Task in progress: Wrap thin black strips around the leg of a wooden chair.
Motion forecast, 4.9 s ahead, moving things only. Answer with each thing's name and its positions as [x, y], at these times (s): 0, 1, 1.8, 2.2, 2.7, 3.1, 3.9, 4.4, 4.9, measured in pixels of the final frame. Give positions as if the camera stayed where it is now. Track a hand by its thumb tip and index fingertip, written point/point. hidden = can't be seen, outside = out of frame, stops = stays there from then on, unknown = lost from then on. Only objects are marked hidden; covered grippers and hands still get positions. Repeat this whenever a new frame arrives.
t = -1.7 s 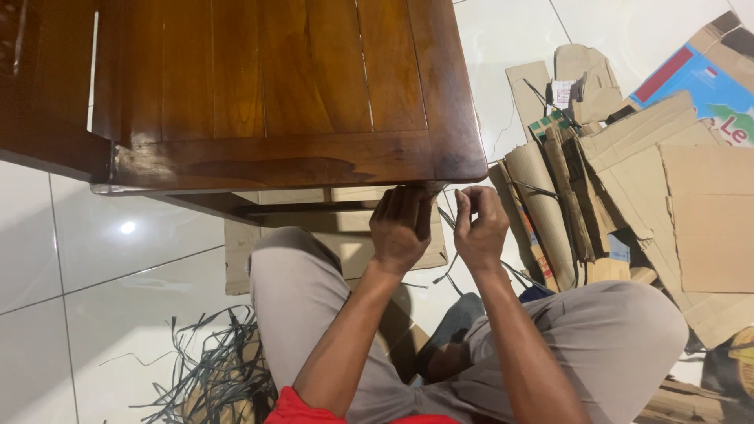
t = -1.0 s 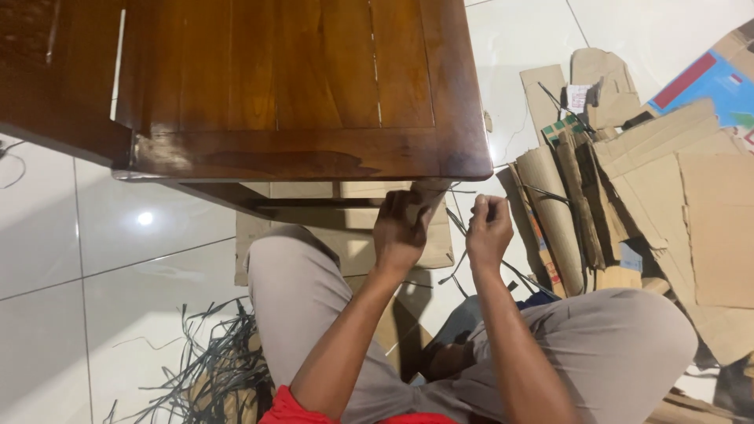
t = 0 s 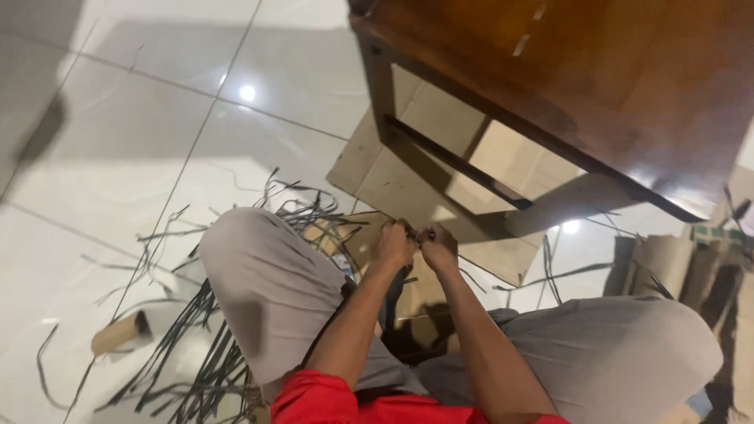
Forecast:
thin black strip: hidden hidden [361, 214] [366, 210] [428, 198] [424, 206] [585, 212] [578, 214] [572, 210]
left hand: [410, 241]/[404, 234] [427, 230]/[424, 240] [368, 233]/[361, 214] [373, 223]/[372, 210] [406, 178]/[409, 177] [386, 174]/[389, 175] [551, 199]/[561, 195] [567, 191]/[565, 190] [553, 190]/[538, 193]
right hand: [425, 232]/[423, 235] [416, 231]/[421, 225] [438, 243]/[454, 236] [443, 244]/[449, 237] [446, 206]/[435, 215] [445, 219]/[448, 223] [609, 236]/[605, 230] [592, 222]/[585, 221] [603, 224]/[595, 224]

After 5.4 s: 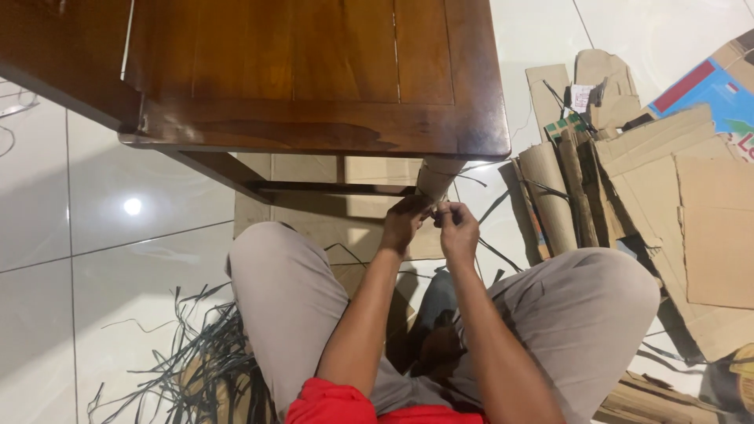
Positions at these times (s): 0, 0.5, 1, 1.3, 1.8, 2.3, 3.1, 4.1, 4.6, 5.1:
left hand: [425, 207]/[428, 201] [438, 209]/[434, 208] [439, 208]/[436, 207] [428, 212]/[428, 209] [431, 220]/[431, 214] [430, 215]/[429, 208] [431, 211]/[424, 208] [434, 206]/[428, 201] [435, 211]/[429, 207] [438, 213]/[431, 218]
right hand: [443, 204]/[440, 208] [435, 216]/[431, 211] [439, 212]/[433, 212] [439, 217]/[435, 212] [445, 220]/[438, 213] [437, 222]/[434, 211] [434, 217]/[432, 210] [436, 212]/[437, 211] [440, 215]/[437, 210] [448, 212]/[449, 213]

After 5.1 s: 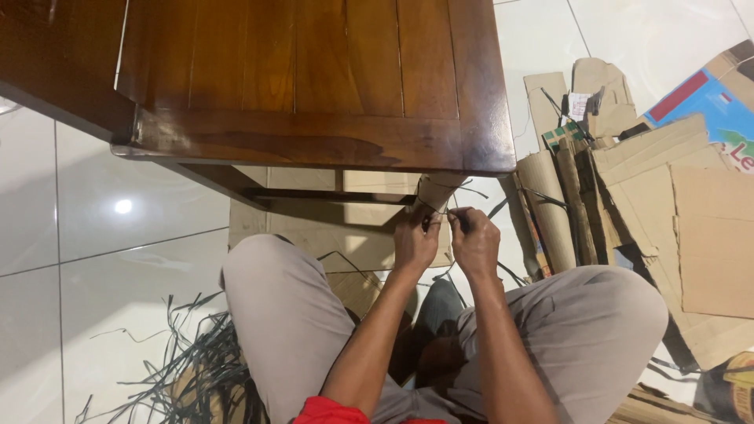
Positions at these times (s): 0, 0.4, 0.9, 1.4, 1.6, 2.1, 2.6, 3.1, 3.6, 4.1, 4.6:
right hand: [451, 219]/[452, 219] [457, 207]/[461, 211] [459, 193]/[459, 198] [454, 193]/[454, 193] [457, 194]/[457, 195] [461, 212]/[466, 212] [460, 195]/[473, 195] [456, 197]/[469, 196] [459, 206]/[464, 208] [461, 210]/[470, 206] [462, 195]/[467, 192]

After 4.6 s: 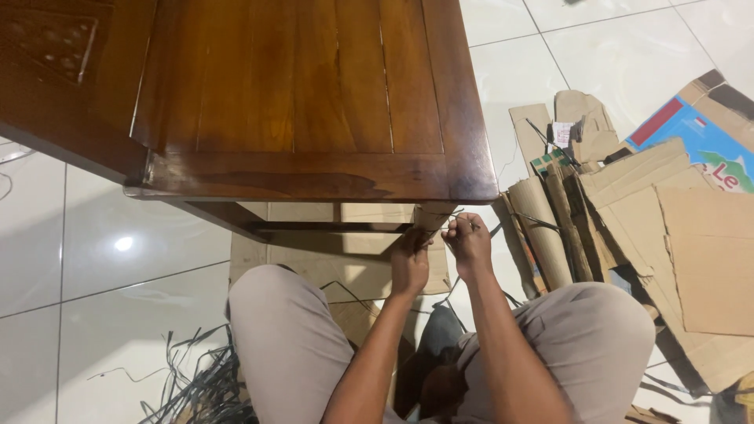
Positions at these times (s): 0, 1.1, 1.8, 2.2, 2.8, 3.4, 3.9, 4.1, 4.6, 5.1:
right hand: [454, 219]/[459, 216] [437, 244]/[437, 237] [432, 240]/[432, 236] [435, 240]/[432, 236] stops

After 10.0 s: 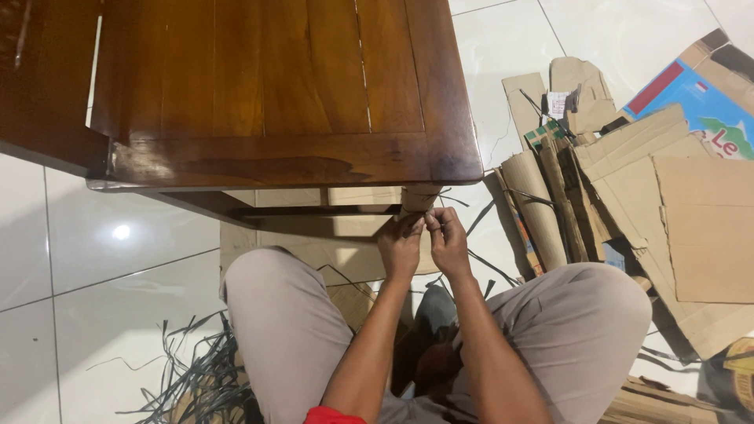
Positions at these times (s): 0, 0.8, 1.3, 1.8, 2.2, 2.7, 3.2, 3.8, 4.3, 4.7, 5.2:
right hand: [428, 217]/[425, 219] [429, 216]/[427, 217] [429, 217]/[426, 214] [430, 217]/[428, 213] [425, 214]/[429, 208] [433, 208]/[433, 208] [430, 209]/[431, 209] [431, 210]/[429, 209] [432, 211]/[429, 213] [433, 212]/[431, 210] [442, 210]/[439, 212]

